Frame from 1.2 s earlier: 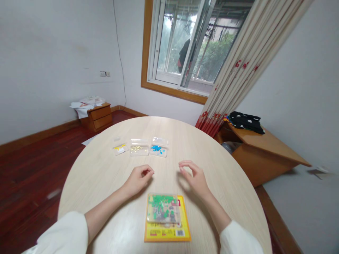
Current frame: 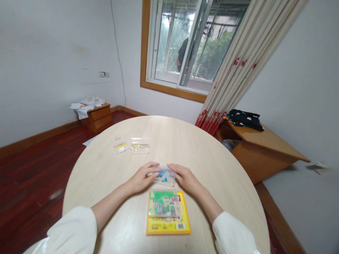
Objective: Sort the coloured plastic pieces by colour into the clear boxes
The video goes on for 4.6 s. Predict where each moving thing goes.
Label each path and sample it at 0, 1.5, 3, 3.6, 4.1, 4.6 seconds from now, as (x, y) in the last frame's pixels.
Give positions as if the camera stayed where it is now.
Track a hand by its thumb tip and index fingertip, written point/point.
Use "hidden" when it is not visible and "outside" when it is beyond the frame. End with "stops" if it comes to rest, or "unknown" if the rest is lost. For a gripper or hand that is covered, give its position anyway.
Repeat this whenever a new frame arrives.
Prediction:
clear box for blue pieces: (165, 176) (164, 201) (167, 207) stops
clear box for pale yellow pieces: (140, 147) (139, 146) (156, 157) (164, 200) stops
left hand: (158, 174)/(163, 170) (134, 148)/(134, 139) (151, 158)/(153, 154) (151, 217)/(161, 206) (124, 147)/(108, 126) (125, 153)/(126, 144)
right hand: (173, 174)/(166, 165) (174, 218)/(172, 202) (185, 187)/(181, 189) (188, 185)/(185, 189) (187, 185)/(185, 191) (184, 186)/(184, 193)

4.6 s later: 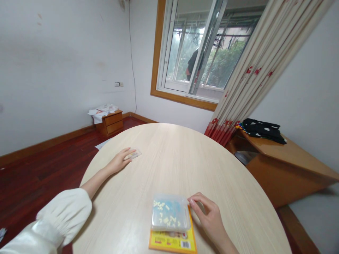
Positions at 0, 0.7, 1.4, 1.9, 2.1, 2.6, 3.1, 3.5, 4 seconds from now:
clear box of green pieces: hidden hidden hidden (167, 225) (174, 215) (206, 175) (213, 168) (214, 171) (214, 171)
clear box for blue pieces: (172, 220) (172, 220) (172, 220) (167, 220) (174, 210) (207, 171) (214, 165) stops
clear box for pale yellow pieces: (170, 213) (170, 213) (170, 213) (166, 213) (174, 204) (207, 167) (215, 161) stops
small clear box with white label: (133, 155) (153, 159) (172, 211) (168, 208) (176, 199) (210, 161) (218, 156) stops
flat yellow printed box: (173, 231) (173, 231) (173, 231) (170, 231) (174, 222) (204, 179) (211, 173) stops
left hand: (133, 159)/(135, 150) (144, 167)/(151, 162) (152, 231)/(163, 199) unknown
right hand: (190, 200)/(190, 207) (190, 199)/(189, 208) (192, 201)/(188, 199) outside/(191, 218) (183, 247)/(192, 211) (208, 190)/(214, 175) (217, 183)/(223, 173) (205, 199)/(204, 181) (175, 203)/(180, 185)

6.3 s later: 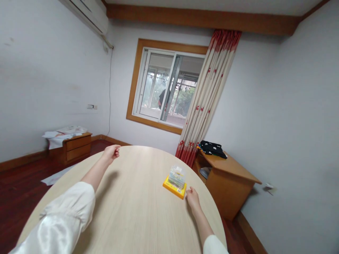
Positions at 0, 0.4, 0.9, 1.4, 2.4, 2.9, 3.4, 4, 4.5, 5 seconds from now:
clear box of green pieces: (176, 183) (174, 183) (173, 183) (162, 185) (146, 182) (145, 181) (144, 181) (144, 179) (134, 170) (136, 168)
clear box for blue pieces: (176, 180) (175, 180) (174, 180) (162, 181) (147, 178) (145, 177) (145, 177) (145, 175) (134, 167) (137, 164)
clear box for pale yellow pieces: (177, 176) (176, 176) (175, 176) (163, 177) (147, 173) (146, 173) (146, 173) (145, 171) (135, 163) (137, 161)
small clear box with white label: (178, 171) (177, 170) (176, 170) (164, 172) (148, 169) (147, 168) (147, 168) (147, 166) (135, 158) (138, 156)
flat yellow printed box: (175, 188) (173, 186) (172, 186) (160, 188) (145, 184) (143, 184) (143, 183) (143, 182) (133, 173) (135, 169)
left hand: (122, 147)/(119, 147) (128, 168)/(128, 169) (123, 177)/(120, 182) unknown
right hand: (185, 187)/(183, 185) (182, 190)/(180, 184) (181, 191)/(179, 183) (170, 191)/(168, 183) (156, 187)/(154, 179) (155, 186)/(153, 180) (153, 188)/(153, 179) (151, 189)/(153, 178) (141, 178)/(143, 170) (142, 175)/(144, 168)

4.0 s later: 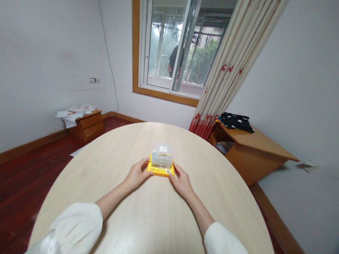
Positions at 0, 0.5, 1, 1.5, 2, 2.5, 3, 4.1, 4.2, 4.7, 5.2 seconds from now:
clear box of green pieces: (161, 164) (148, 153) (150, 149) (155, 150) stops
clear box for blue pieces: (162, 159) (148, 149) (150, 146) (155, 146) stops
clear box for pale yellow pieces: (162, 155) (148, 145) (150, 142) (155, 142) stops
small clear box with white label: (163, 150) (148, 140) (152, 137) (157, 137) (160, 138) (156, 145) (159, 180) (157, 188) (156, 188) (158, 179) (158, 179)
flat yellow printed box: (160, 168) (147, 157) (149, 153) (154, 153) (157, 153) stops
left hand: (152, 173)/(152, 158) (140, 161)/(139, 152) (142, 157)/(142, 149) (146, 156)/(146, 148) (148, 155)/(148, 149) (159, 147)/(162, 144) (159, 177)/(161, 179) (155, 202)/(164, 183) (154, 200)/(162, 182) (149, 175)/(152, 162) (152, 185)/(152, 171)
right hand: (170, 173)/(171, 161) (157, 160)/(158, 151) (158, 157)/(159, 149) (164, 145)/(166, 136) (159, 141)/(159, 134) (158, 151)/(154, 141) (163, 178)/(156, 176) (169, 182)/(163, 180) (169, 181)/(163, 179) (169, 177)/(169, 168) (169, 176)/(167, 168)

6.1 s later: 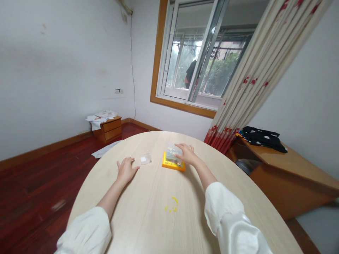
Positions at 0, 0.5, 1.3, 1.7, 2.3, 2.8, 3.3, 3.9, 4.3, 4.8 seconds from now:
clear box for pale yellow pieces: (174, 152) (183, 172) (173, 184) (172, 183) (173, 184) (172, 193) (170, 180) (160, 172) (156, 169) (143, 162)
left hand: (137, 165)/(135, 160) (140, 163)/(143, 162) (174, 190)/(173, 178) (175, 193)/(175, 179) (170, 192)/(173, 172) (172, 207)/(177, 182) (166, 185)/(165, 167) (158, 179)/(153, 166) (152, 176)/(148, 163) (142, 170)/(135, 160)
right hand: (175, 156)/(174, 144) (182, 177)/(183, 164) (175, 192)/(175, 176) (174, 196)/(173, 179) (184, 188)/(179, 184) (187, 185)/(182, 186) (187, 180)/(183, 177) (183, 182)/(182, 174) stops

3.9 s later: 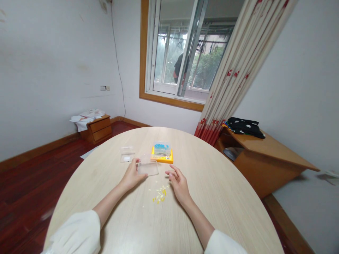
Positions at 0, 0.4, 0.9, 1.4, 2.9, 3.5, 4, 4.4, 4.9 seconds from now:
clear box for blue pieces: (162, 149) (162, 149) (162, 149) (162, 149) (165, 157) (163, 188) (164, 192) (160, 185) (162, 187)
clear box for pale yellow pieces: (148, 167) (144, 164) (131, 159) (134, 159) (141, 154) stops
left hand: (147, 174)/(141, 162) (141, 171)/(136, 159) (130, 166)/(123, 157) (131, 166)/(123, 158) (139, 161)/(139, 156) (162, 188)/(160, 175) (162, 194)/(162, 172) (156, 192)/(159, 169) (150, 200)/(167, 180)
right hand: (170, 173)/(169, 166) (169, 174)/(168, 167) (170, 174)/(168, 167) (171, 162)/(169, 154) (166, 163)/(171, 161) (164, 192)/(160, 179) (174, 182)/(168, 182) (176, 180)/(170, 180) (179, 179)/(174, 178)

